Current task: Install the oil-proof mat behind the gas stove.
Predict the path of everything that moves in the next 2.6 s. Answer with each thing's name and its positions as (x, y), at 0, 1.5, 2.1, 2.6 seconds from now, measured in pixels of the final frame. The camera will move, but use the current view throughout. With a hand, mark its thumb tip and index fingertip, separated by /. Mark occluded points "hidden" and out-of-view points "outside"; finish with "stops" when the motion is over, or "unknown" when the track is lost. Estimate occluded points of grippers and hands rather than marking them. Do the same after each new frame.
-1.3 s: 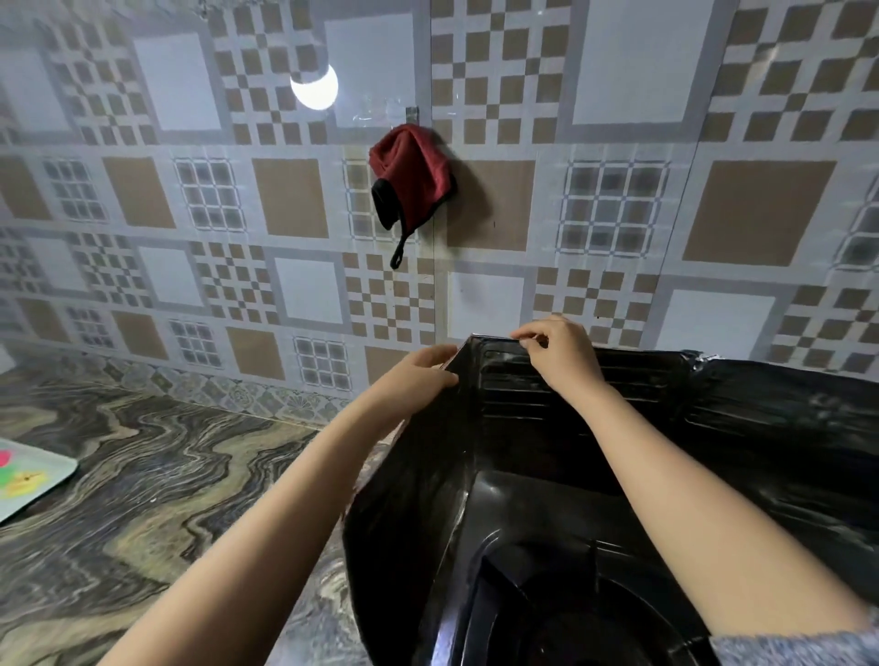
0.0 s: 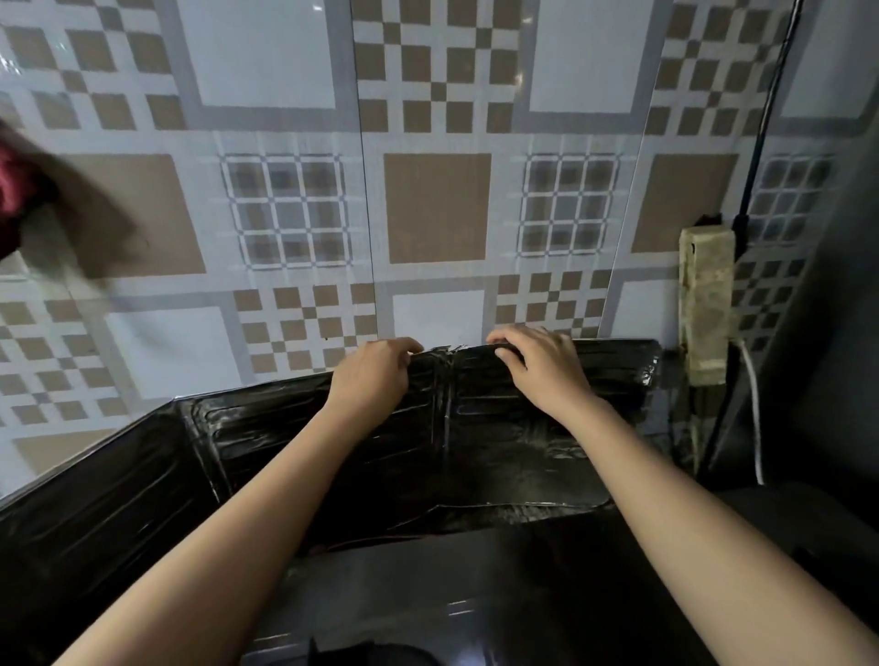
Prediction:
black folding oil-proof splash guard: (240, 460) (267, 459) (289, 458) (280, 462)
left hand: (402, 350)/(418, 340) (432, 369)/(453, 359) (451, 364)/(471, 353) (457, 367)/(463, 350)
right hand: (499, 347)/(489, 338) (538, 356)/(528, 359) (557, 349)/(550, 345) (558, 357)/(549, 350)

